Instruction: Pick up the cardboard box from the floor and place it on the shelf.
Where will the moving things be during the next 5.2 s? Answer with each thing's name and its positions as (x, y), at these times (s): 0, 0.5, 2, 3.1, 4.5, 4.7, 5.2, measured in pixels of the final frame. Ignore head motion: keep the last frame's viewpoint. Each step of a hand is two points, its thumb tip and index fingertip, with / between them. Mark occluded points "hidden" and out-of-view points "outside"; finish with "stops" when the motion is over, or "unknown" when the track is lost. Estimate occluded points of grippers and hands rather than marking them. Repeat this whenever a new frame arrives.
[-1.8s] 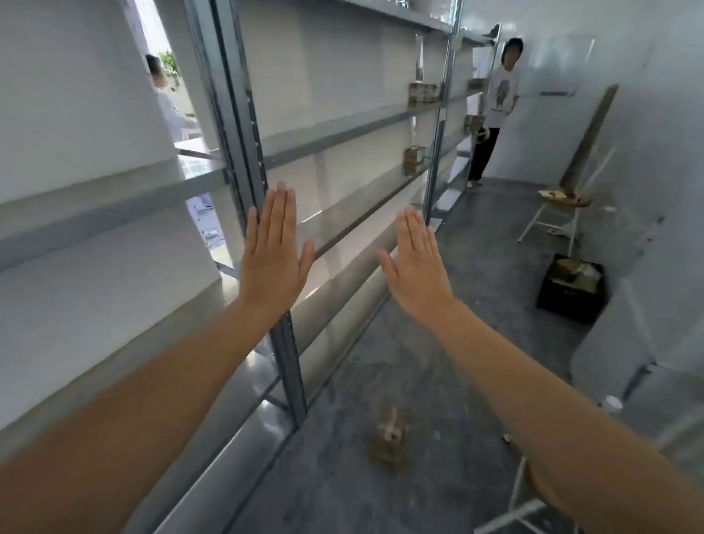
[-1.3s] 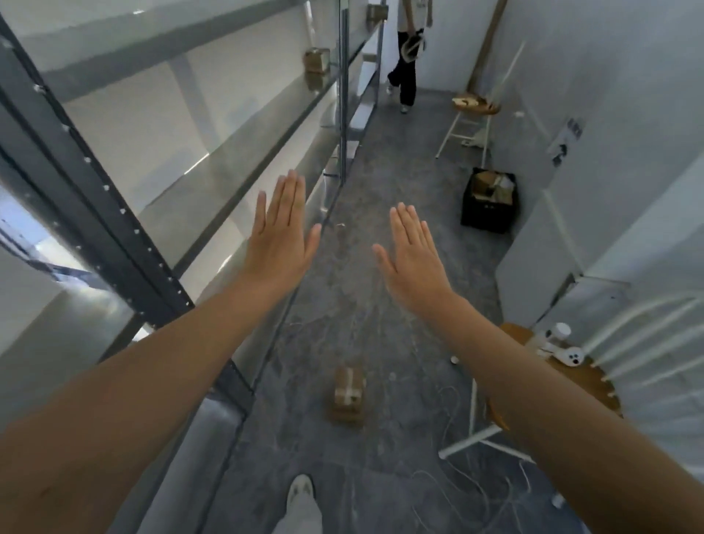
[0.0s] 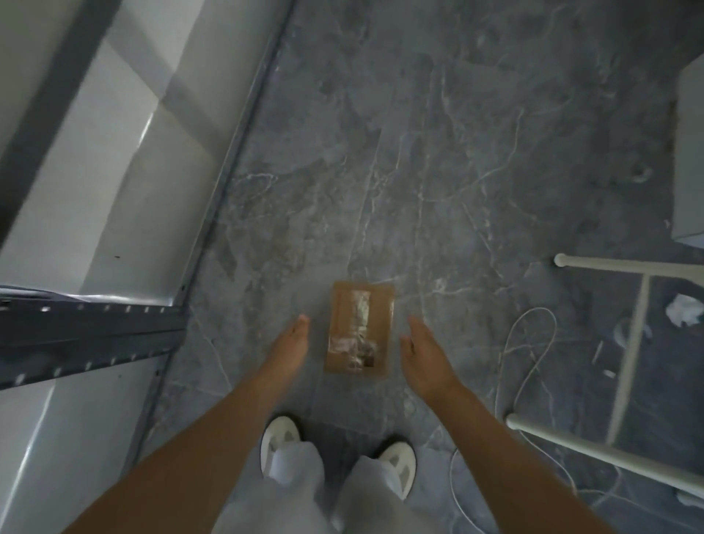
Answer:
left hand: (302, 316)/(308, 326) (320, 318)/(334, 333) unknown
right hand: (405, 337)/(410, 318) (383, 330)/(380, 319) unknown

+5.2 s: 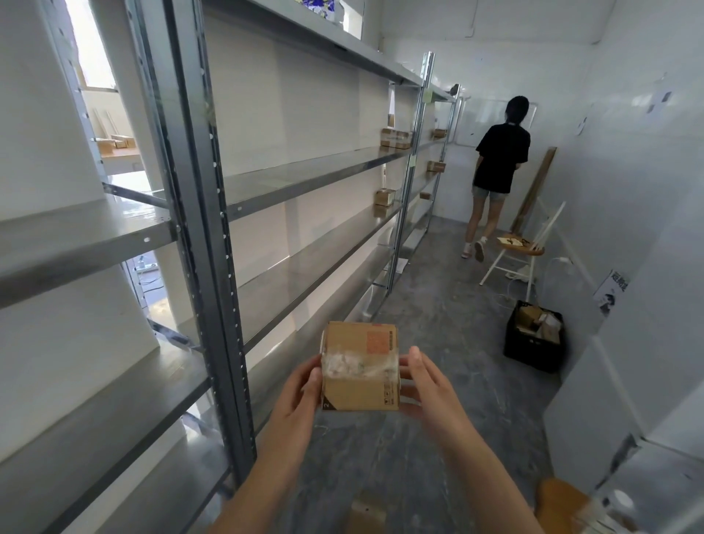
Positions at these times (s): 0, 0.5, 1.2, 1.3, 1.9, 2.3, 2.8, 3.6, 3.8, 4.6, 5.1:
small cardboard box with red print: (360, 366) (360, 367) (351, 358) (349, 360) (348, 334) (339, 340) (323, 364) (235, 521) outside hidden hidden
left hand: (315, 367)/(328, 356) (316, 359)/(330, 358) (321, 368)/(322, 358) (321, 362)/(319, 359) (293, 341)/(304, 326) (290, 347)/(310, 339) (246, 360)/(280, 360) outside outside unknown
right hand: (408, 351)/(385, 365) (398, 356)/(384, 346) (391, 365)/(388, 345) (385, 371)/(380, 356) (404, 336)/(385, 324) (389, 353)/(385, 323) (360, 388)/(384, 321) (352, 514)/(308, 472) outside/(273, 533) unknown

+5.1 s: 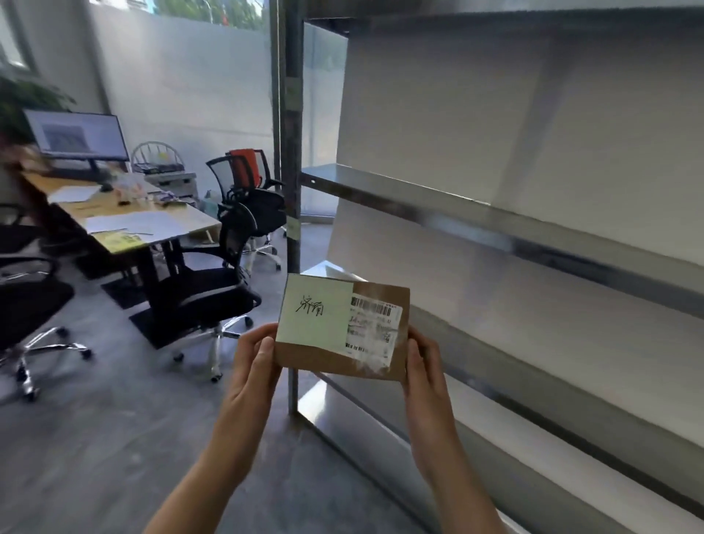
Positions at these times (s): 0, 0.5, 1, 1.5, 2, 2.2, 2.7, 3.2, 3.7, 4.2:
small cardboard box with red print: (343, 327) (272, 222) (268, 213) (261, 224) (265, 234) (267, 234) (301, 230) (323, 240) (324, 248) (324, 255)
left hand: (269, 344)/(291, 328) (221, 227)/(231, 214) (241, 223)/(252, 218) (248, 234)/(258, 232) (254, 244)/(264, 245) (257, 246)/(267, 247) (296, 244)/(305, 245) (314, 248)/(321, 249) (315, 254)/(322, 254) (315, 260)/(324, 261)
right hand: (411, 345)/(397, 323) (314, 234)/(310, 229) (303, 231)/(301, 229) (292, 254)/(290, 250) (298, 265)/(296, 262) (301, 266)/(298, 263) (342, 267)/(338, 264) (357, 271)/(355, 274) (357, 277)/(352, 279) (354, 283)/(354, 290)

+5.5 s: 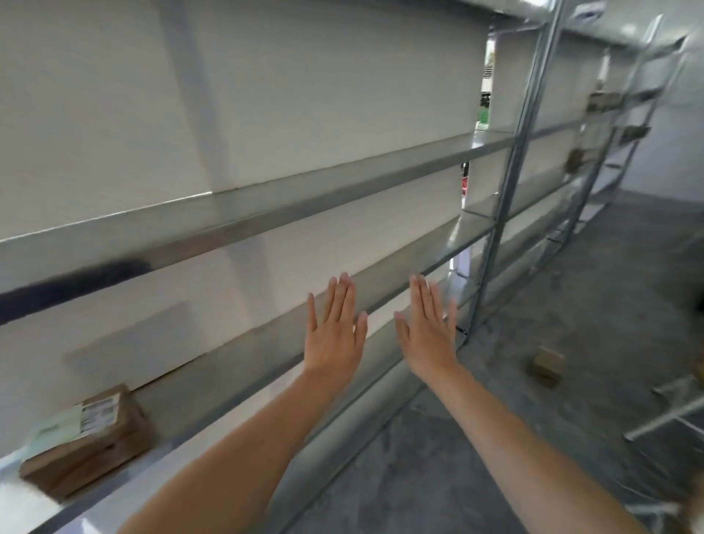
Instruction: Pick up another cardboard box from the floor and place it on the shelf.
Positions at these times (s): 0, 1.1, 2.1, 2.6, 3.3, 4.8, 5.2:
left hand: (359, 311)/(347, 277) (575, 247)/(569, 227) (630, 221)/(624, 207) (640, 208)/(633, 197) (628, 213)/(620, 207) (533, 360)/(534, 369) (557, 365)/(554, 372)
right hand: (401, 311)/(420, 278) (605, 256)/(632, 242) (641, 232)/(657, 225) (649, 218)/(664, 212) (640, 220)/(648, 216) (555, 340)/(555, 344) (558, 349)/(556, 349)

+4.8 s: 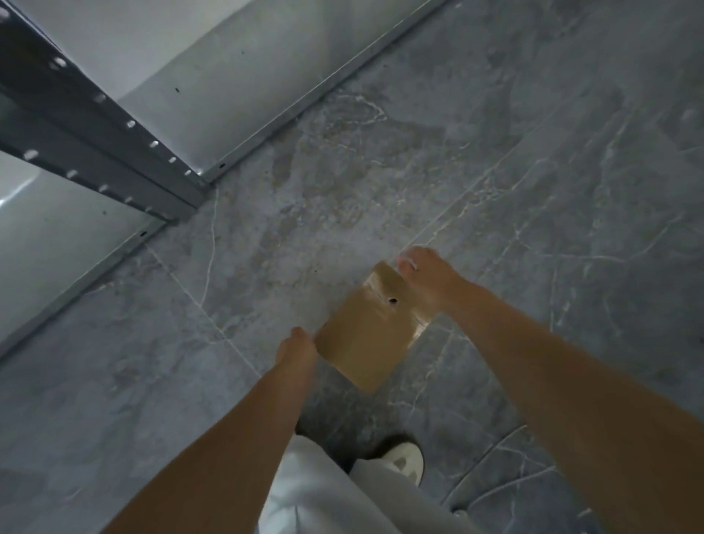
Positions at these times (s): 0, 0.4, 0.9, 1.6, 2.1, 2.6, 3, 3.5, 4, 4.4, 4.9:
larger cardboard box with blue-lettered tape: (374, 327) (372, 322) (388, 115) hidden hidden hidden hidden hidden hidden hidden hidden
left hand: (293, 332)/(299, 343) (355, 362)/(349, 360) (267, 169)/(257, 119) unknown
right hand: (401, 261)/(406, 259) (400, 289)/(405, 272) (579, 128)/(540, 53) unknown

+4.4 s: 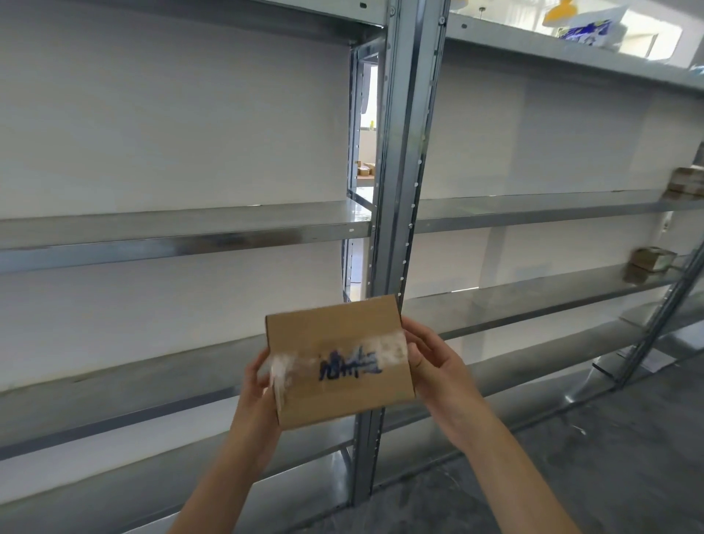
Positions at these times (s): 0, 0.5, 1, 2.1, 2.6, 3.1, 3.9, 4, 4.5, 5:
larger cardboard box with blue-lettered tape: (340, 361) (338, 356) (331, 359) (366, 348) (352, 344) (375, 343) (371, 361) (372, 368) (328, 370) (345, 346)
left hand: (290, 369)/(286, 358) (266, 350)/(305, 340) (290, 366)/(304, 349) (271, 368)/(286, 355) (262, 368)/(281, 360) (285, 381)/(280, 348) (326, 462)/(301, 371) (330, 480)/(304, 386) (241, 412)/(233, 368) (264, 380)/(264, 319)
right hand: (399, 347)/(390, 320) (394, 353)/(392, 327) (395, 353)/(400, 326) (442, 335)/(429, 328) (434, 346)/(423, 325) (461, 310)/(425, 302) (447, 323)/(405, 322) (446, 322)/(409, 321) (440, 320)/(408, 321) (419, 364)/(394, 348)

